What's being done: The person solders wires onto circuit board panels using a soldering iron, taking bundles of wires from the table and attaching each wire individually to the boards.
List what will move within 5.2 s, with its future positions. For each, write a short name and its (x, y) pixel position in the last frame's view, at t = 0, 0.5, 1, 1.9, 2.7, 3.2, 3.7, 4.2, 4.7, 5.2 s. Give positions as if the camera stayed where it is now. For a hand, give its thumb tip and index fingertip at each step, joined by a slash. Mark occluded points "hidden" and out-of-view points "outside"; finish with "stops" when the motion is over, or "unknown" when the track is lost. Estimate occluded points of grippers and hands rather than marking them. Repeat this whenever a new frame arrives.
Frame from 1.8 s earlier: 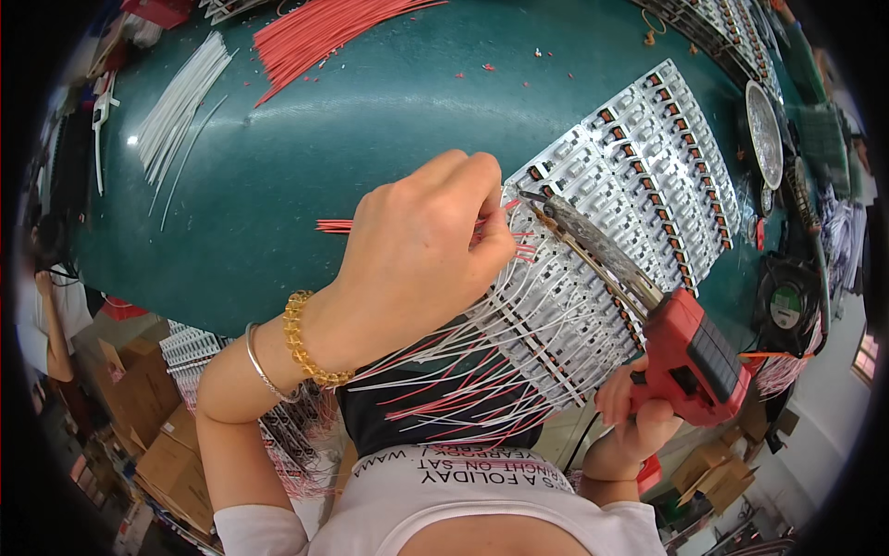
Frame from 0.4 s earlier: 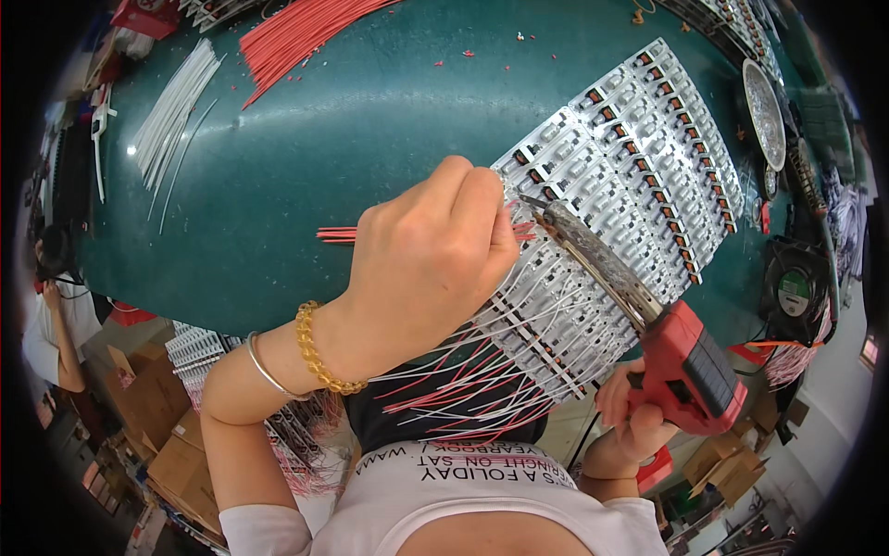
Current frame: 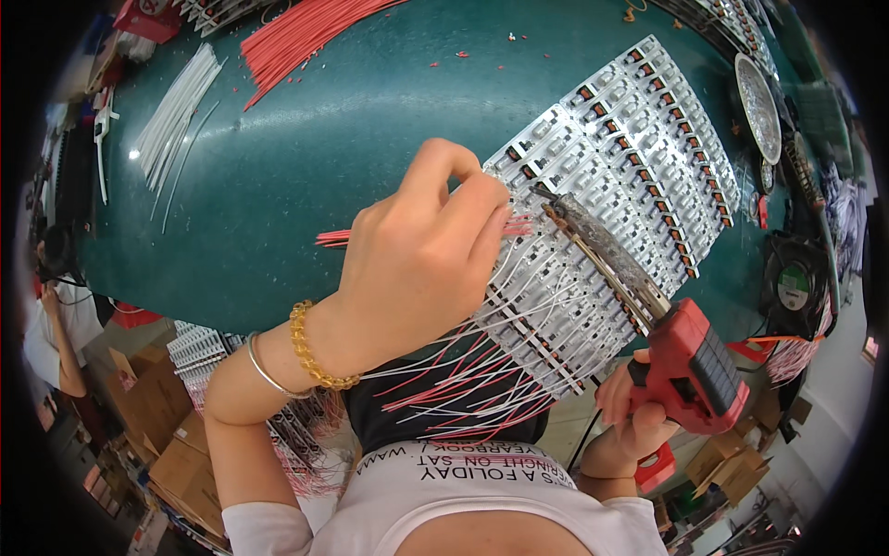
red soldering gun: (670, 341) (667, 349) (669, 355) (664, 361) (675, 369) (668, 373) (672, 379) (673, 375) (678, 375) (661, 383)
small bundle of red wires: (424, 232) (423, 236) (429, 240) (440, 247) (441, 248) (450, 263) (452, 263) (461, 268) (461, 272) (476, 278)
right hand: (655, 420)/(639, 339) (654, 427)/(636, 350) (653, 431)/(640, 348) (648, 434)/(627, 369) (658, 441)/(646, 358) (653, 448)/(637, 371) (653, 445)/(640, 369) (653, 443)/(644, 359) (659, 445)/(650, 363) (649, 452)/(638, 381)

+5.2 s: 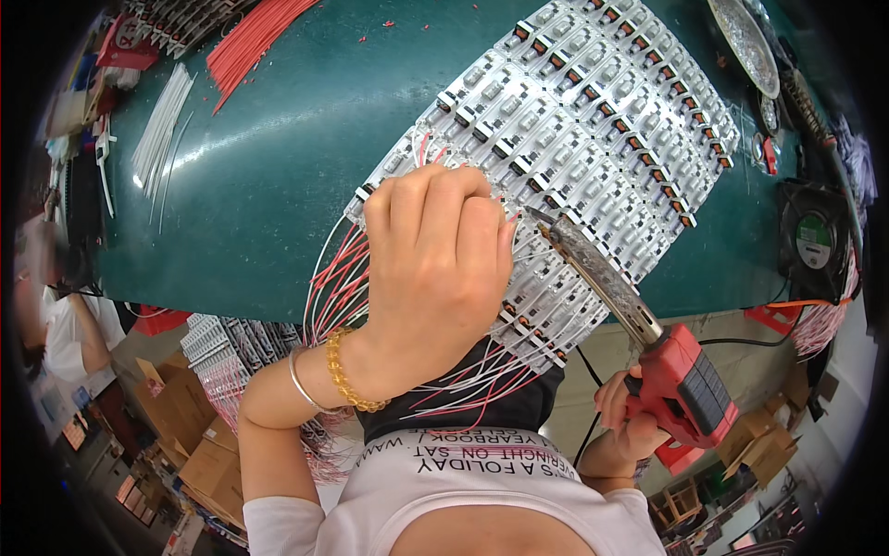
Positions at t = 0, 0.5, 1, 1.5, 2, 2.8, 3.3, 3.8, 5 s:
red soldering gun: (667, 356) (674, 359) (699, 340) (695, 334) (705, 341) (710, 353) (688, 371) (684, 375) (674, 375)
small bundle of red wires: hidden hidden hidden (280, 11) outside (364, 227) (438, 273) (441, 274) (456, 283)
left hand: (488, 225)/(491, 216) (498, 227)/(488, 211) (325, 28)/outside (294, 6)/(287, 12) (266, 18)/(268, 15) (450, 216)/(433, 211) (513, 248)/(491, 258) (514, 246)/(493, 257) (529, 257)/(511, 251)
right hand: (653, 437)/(641, 355) (655, 434)/(650, 355) (673, 415)/(661, 336) (667, 401)/(657, 330) (674, 406)/(664, 335) (681, 414)/(669, 338) (671, 448)/(656, 357) (662, 442)/(639, 373) (658, 445)/(646, 377)

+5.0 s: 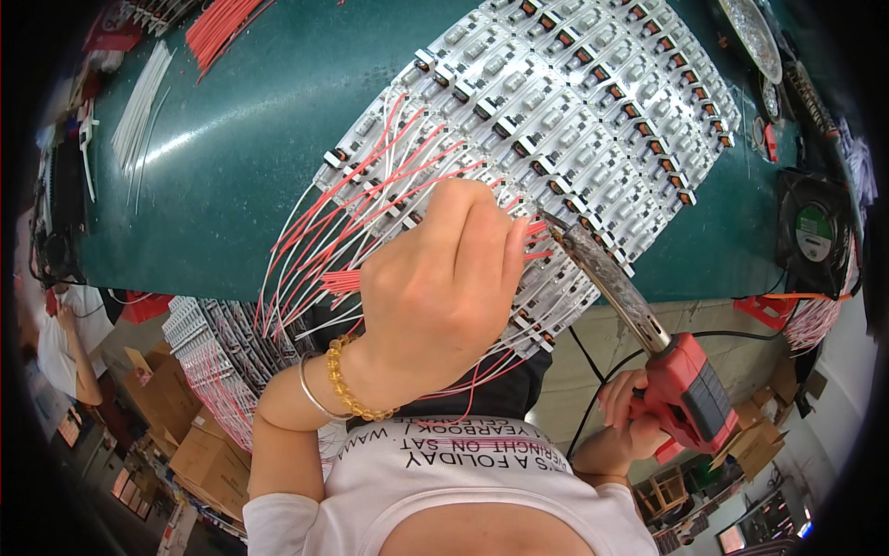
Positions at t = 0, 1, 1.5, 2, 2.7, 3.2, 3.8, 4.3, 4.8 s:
red soldering gun: (670, 364) (664, 364) (673, 371) (814, 150) (694, 390) (669, 383) (690, 389) (675, 389) (678, 390)
small bundle of red wires: (435, 259) (433, 259) (436, 254) (432, 278) (442, 279) (445, 275) (460, 287) stops
left hand: (515, 231)/(496, 224) (516, 233)/(496, 229) (518, 226)/(494, 223) (511, 265)/(486, 266) (520, 253)/(505, 253) (521, 244)/(508, 248) (521, 257)/(515, 257) (542, 261)/(526, 268) (539, 258)/(523, 269)
right hand: (652, 439)/(640, 365) (642, 454)/(640, 368) (649, 436)/(651, 352) (787, 190)/(776, 203) (662, 453)/(670, 357) (658, 435)/(627, 411) (661, 452)/(659, 369) stops

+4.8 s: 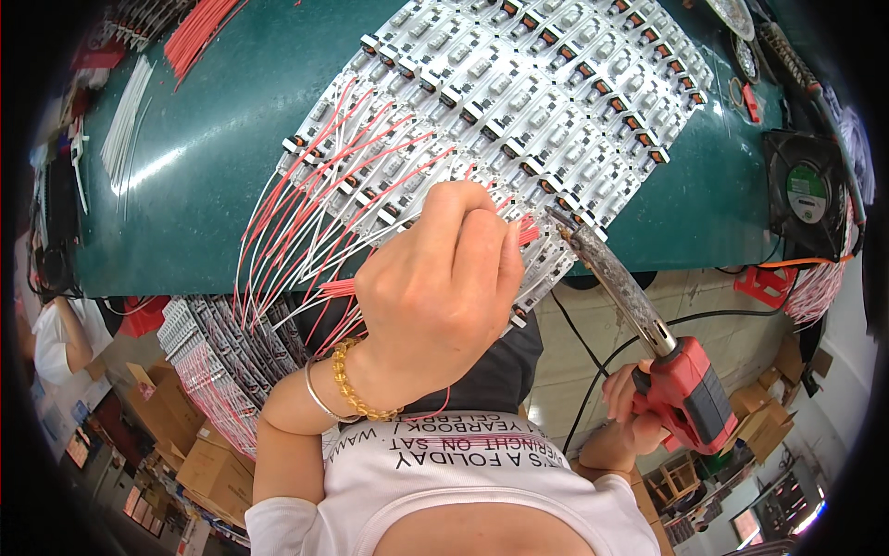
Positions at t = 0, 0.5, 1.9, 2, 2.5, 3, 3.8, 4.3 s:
red soldering gun: (674, 367) (685, 384) (678, 378) (679, 374) (679, 390) (676, 384) (683, 399) (666, 393)
small bundle of red wires: (429, 261) (443, 272) (444, 271) (445, 274) (452, 284) (455, 283) (466, 285) (466, 284)
left hand: (505, 228)/(487, 239) (518, 250)/(501, 263) (513, 250)/(503, 258) (512, 250)/(500, 258) (527, 264)/(513, 271) (528, 264)/(515, 269) (532, 273)/(529, 279) (534, 270)/(537, 277)
right hand: (659, 432)/(648, 348) (667, 450)/(664, 356) (659, 445)/(651, 357) (657, 440)/(652, 359) (658, 457)/(651, 373) (654, 451)/(646, 371) (667, 456)/(648, 399) (647, 450)/(635, 386)

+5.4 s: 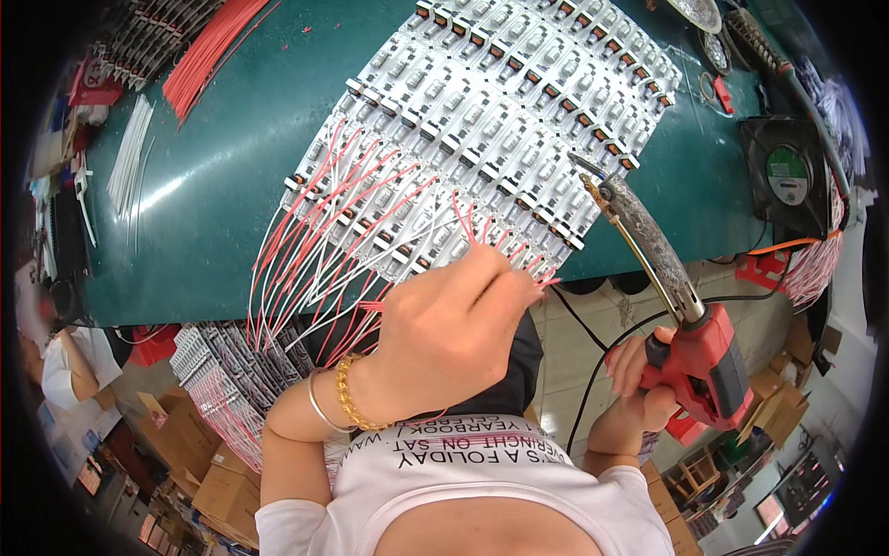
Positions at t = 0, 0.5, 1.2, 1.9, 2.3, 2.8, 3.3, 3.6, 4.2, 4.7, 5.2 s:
red soldering gun: (696, 339) (698, 320) (774, 226) (641, 118) (660, 130) (667, 141) (650, 148) (641, 151) (677, 169) (658, 173) (662, 194)
small bundle of red wires: (456, 295) (414, 327) (293, 104) (340, 100) (338, 98) (337, 96) (344, 103) (341, 97) (334, 81) (359, 106) hidden
left hand: (514, 293)/(519, 285) (463, 322)/(474, 302) (344, 57)/(336, 66) (398, 58)/(375, 70) unknown
right hand: (669, 415)/(654, 321) (674, 405)/(648, 300) (719, 345)/(700, 260) (664, 206)/(622, 170) (673, 225)/(636, 164) (680, 242)/(643, 171) (664, 241)/(630, 192) (646, 243)/(625, 195) (681, 271)/(640, 191) (673, 275)/(635, 205) (637, 293)/(642, 228)

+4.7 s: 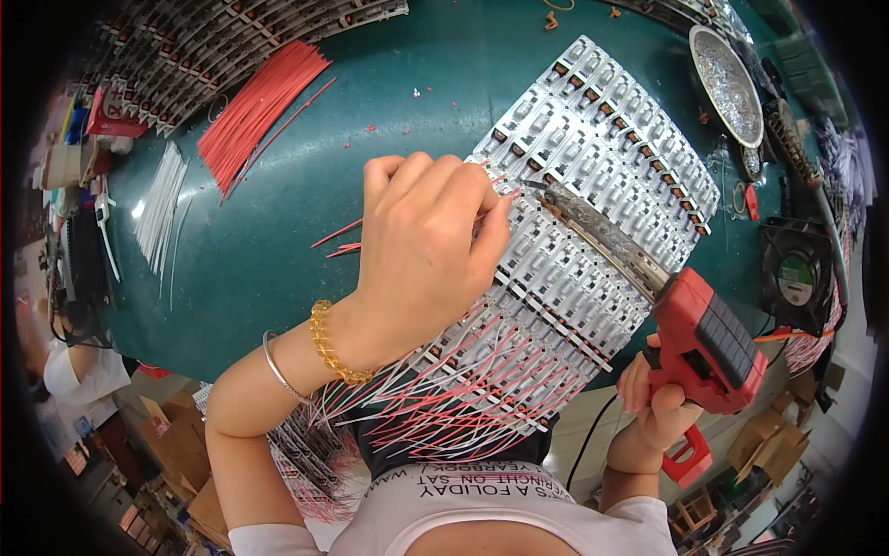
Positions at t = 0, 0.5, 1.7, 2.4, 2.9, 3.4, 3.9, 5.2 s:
red soldering gun: (682, 307) (681, 313) (682, 321) (714, 334) (709, 331) (721, 311) (733, 315) (687, 338)
white circuit board panel: (556, 240) (556, 240) (556, 240) (548, 254) (543, 271) (553, 250) stops
small bundle of red wires: hidden hidden hidden hidden hidden hidden (352, 38) (471, 276)
right hand: (676, 404)/(658, 324) (647, 403)/(659, 335) (672, 407)/(656, 338) (677, 415)/(673, 327) (682, 413)/(659, 326) (687, 374)/(686, 300) (702, 374)/(697, 305) (660, 406)/(657, 340)

